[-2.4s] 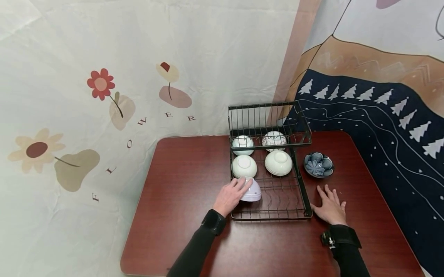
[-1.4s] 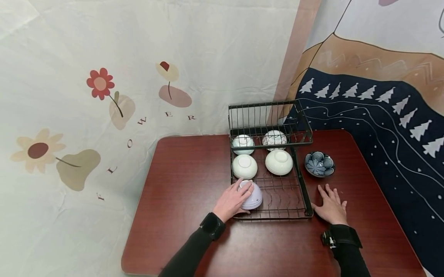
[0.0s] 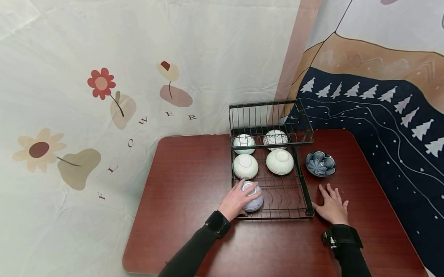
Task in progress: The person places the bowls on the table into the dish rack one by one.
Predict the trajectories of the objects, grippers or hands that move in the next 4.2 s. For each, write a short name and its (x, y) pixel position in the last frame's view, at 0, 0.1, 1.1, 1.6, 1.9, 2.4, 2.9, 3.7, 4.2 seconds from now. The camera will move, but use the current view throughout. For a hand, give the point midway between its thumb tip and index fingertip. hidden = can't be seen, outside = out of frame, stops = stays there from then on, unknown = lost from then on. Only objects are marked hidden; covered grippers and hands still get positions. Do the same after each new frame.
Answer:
left hand: (257, 206) (257, 207) (257, 205) (258, 204) (258, 204) (238, 192) (208, 190) (205, 201) unknown

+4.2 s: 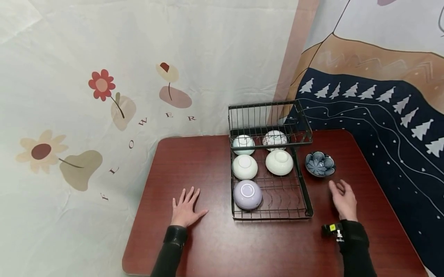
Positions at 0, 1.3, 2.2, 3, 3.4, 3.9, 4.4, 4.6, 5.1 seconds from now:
blue flower-shaped bowl: (320, 164) (332, 165) hidden (286, 193) (285, 194) (283, 194) (282, 193) stops
right hand: (340, 180) (341, 164) unknown

